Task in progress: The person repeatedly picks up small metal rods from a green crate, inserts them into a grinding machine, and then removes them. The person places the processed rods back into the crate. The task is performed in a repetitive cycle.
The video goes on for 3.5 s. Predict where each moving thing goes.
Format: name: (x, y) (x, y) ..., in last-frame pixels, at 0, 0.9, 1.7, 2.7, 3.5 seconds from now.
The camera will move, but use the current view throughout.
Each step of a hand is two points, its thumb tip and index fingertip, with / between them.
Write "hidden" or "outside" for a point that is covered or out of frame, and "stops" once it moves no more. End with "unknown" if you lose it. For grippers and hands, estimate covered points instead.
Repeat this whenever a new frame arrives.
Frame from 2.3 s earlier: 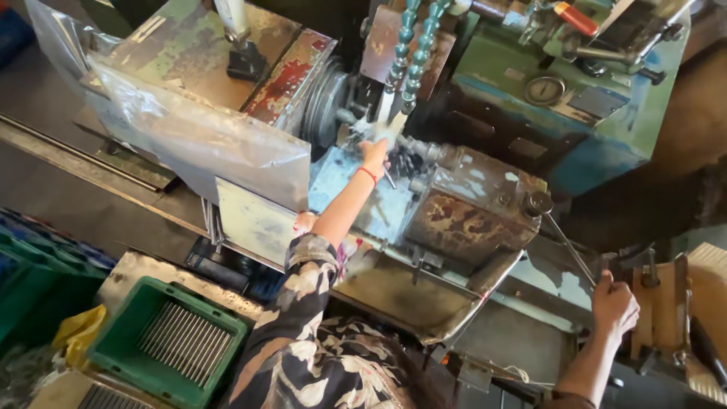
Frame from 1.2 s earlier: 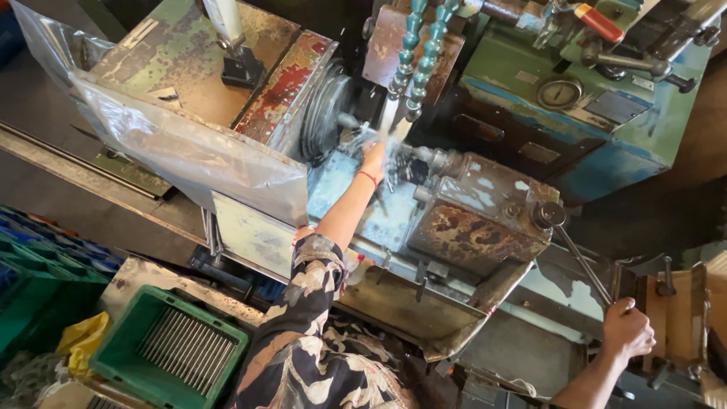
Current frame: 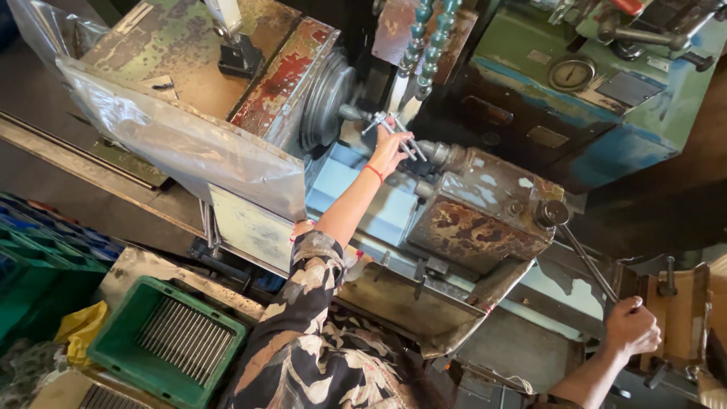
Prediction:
long steel tailstock lever: (590, 264) (587, 268) (576, 271) (572, 312) (572, 312)
small steel rod: (409, 141) (375, 139) (368, 137) (231, 319) outside
small steel rod: (399, 142) (382, 132) (374, 130) (309, 208) hidden
ring-shaped metal driving clamp: (386, 120) (347, 130) (334, 127) (230, 316) outside
ring-shaped metal driving clamp: (377, 122) (360, 123) (349, 122) (279, 198) hidden
left hand: (415, 130)/(398, 112) (384, 125)/(361, 115) (374, 119)/(350, 108) (247, 330)/(251, 323) outside
right hand: (642, 295)/(626, 311) (632, 293)/(624, 309) (612, 300)/(606, 319) outside outside

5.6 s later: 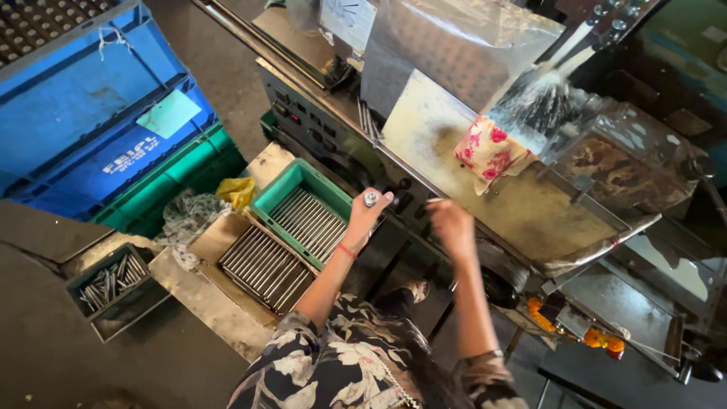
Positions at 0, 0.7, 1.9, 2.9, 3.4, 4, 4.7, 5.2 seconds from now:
small steel rod: (370, 200) (334, 227) (333, 240) hidden hidden hidden hidden hidden
small steel rod: hidden hidden hidden hidden hidden (365, 237) (407, 249) (432, 227)
ring-shaped metal driving clamp: (371, 199) (336, 226) (401, 239) (411, 273) (400, 277) (402, 235) (415, 248) (437, 224)
left hand: (389, 194)/(379, 203) (353, 211)/(340, 230) (347, 231)/(347, 233) (311, 305)/(306, 317) (309, 307)/(303, 317) (373, 233)/(379, 226) (418, 260)/(418, 243) (456, 235)/(449, 230)
right hand: (444, 209)/(438, 206) (371, 217)/(361, 219) (421, 256)/(422, 250) (426, 290)/(429, 283) (415, 293)/(418, 286) (422, 253)/(421, 246) (440, 250)/(428, 264) (458, 248)/(462, 244)

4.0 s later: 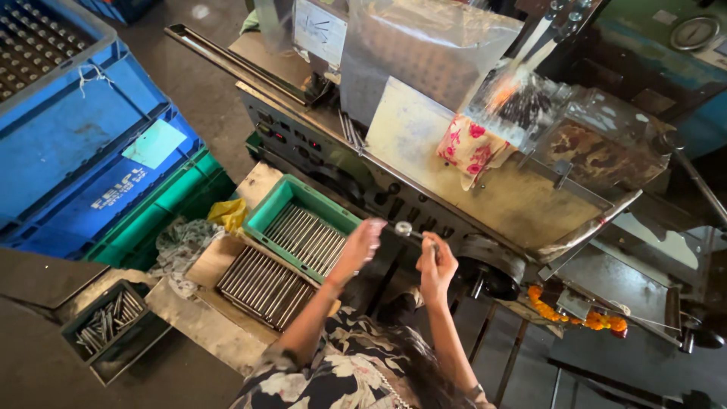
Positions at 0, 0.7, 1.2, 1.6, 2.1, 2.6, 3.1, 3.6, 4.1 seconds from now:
long steel tailstock lever: (703, 189) (703, 189) (703, 189) (703, 189) (703, 189) (703, 189) (719, 152) outside outside
small steel rod: (369, 236) (412, 240) (435, 215) (455, 203) (470, 184) (561, 120) (569, 46) (566, 42) (568, 20)
ring-shaped metal driving clamp: (404, 229) (419, 240) (438, 213) (465, 194) (497, 157) (537, 73) (562, 22) (559, 15) (554, 7)
left hand: (376, 231)/(381, 224) (424, 250)/(422, 234) (457, 221)/(449, 217) (480, 206)/(473, 202) (510, 167)/(501, 169) (600, 94)/(593, 101) (583, 13)/(575, 12) (579, 10)/(568, 8) (583, 1)/(562, 3)
right hand: (427, 243)/(424, 238) (443, 240)/(433, 255) (460, 235)/(463, 230) (478, 229)/(473, 227) (509, 194)/(496, 209) (613, 136)/(606, 134) outside outside outside

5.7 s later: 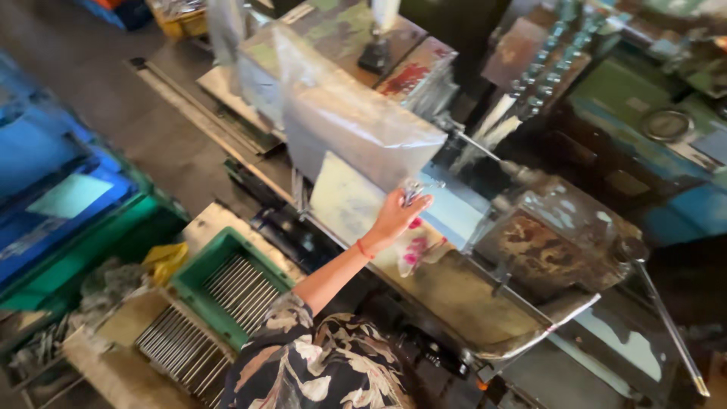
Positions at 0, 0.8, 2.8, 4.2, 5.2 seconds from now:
small steel rod: (411, 193) (187, 324) hidden hidden hidden
ring-shaped metal driving clamp: (413, 187) (183, 325) outside outside outside
left hand: (428, 200)/(418, 208) (207, 310)/(199, 332) (146, 395)/outside outside outside

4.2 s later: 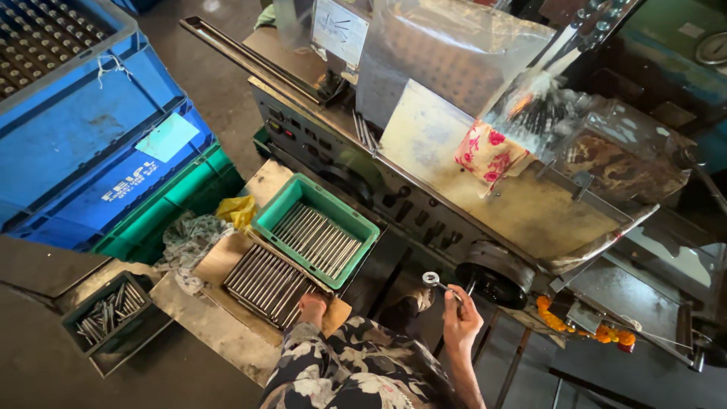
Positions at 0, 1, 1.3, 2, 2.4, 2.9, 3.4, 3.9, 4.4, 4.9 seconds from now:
long steel tailstock lever: (717, 195) (717, 195) (717, 195) (717, 195) (717, 195) (717, 195) (717, 195) (717, 195) (717, 195) outside
small steel rod: hidden (361, 274) (403, 246) (423, 279) (407, 282) (444, 264) (441, 279) (462, 234) (560, 142) (590, 74)
ring-shaped metal driving clamp: (432, 279) (436, 267) (439, 244) (429, 277) (433, 254) (447, 259) (465, 245) (489, 203) (545, 110) (583, 48)
left hand: (338, 300)/(333, 298) (336, 275)/(342, 267) (407, 250)/(407, 255) (436, 289)/(435, 270) (446, 260)/(439, 259) (469, 272)/(461, 267) (481, 250)/(473, 250) (509, 210)/(499, 212) (603, 109)/(593, 115) (606, 35)/(596, 40)
right hand: (448, 294)/(451, 287) (452, 281)/(455, 274) (462, 259)/(461, 252) (448, 267)/(440, 286) (451, 272)/(456, 269) (469, 284)/(469, 272) (484, 278)/(477, 289) (506, 239)/(492, 252) (706, 175)/(701, 172) outside

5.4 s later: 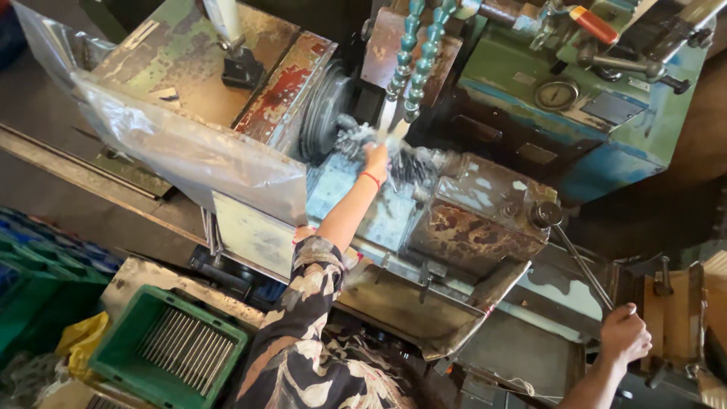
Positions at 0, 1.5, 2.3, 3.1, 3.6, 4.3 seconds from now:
long steel tailstock lever: (584, 267) (589, 266) (581, 270) (589, 284) (591, 295) hidden
small steel rod: hidden (398, 145) (376, 139) (374, 146) (327, 194) (127, 378)
small steel rod: (390, 177) (391, 149) (386, 138) (384, 142) (380, 146) (380, 146)
ring-shaped metal driving clamp: hidden (378, 126) (352, 130) (350, 136) (328, 187) (129, 376)
ring-shaped metal driving clamp: hidden (369, 128) (360, 127) (359, 134) (335, 155) hidden
left hand: (390, 133)/(379, 130) (398, 124)/(381, 120) (378, 118)/(358, 115) (375, 121)/(357, 119) (348, 193)/(341, 207) (150, 363)/(139, 383)
right hand: (636, 296)/(623, 317) (651, 298)/(628, 310) (626, 305)/(618, 318) (604, 337)/(627, 336) (472, 408)/outside (205, 397)/(204, 401)

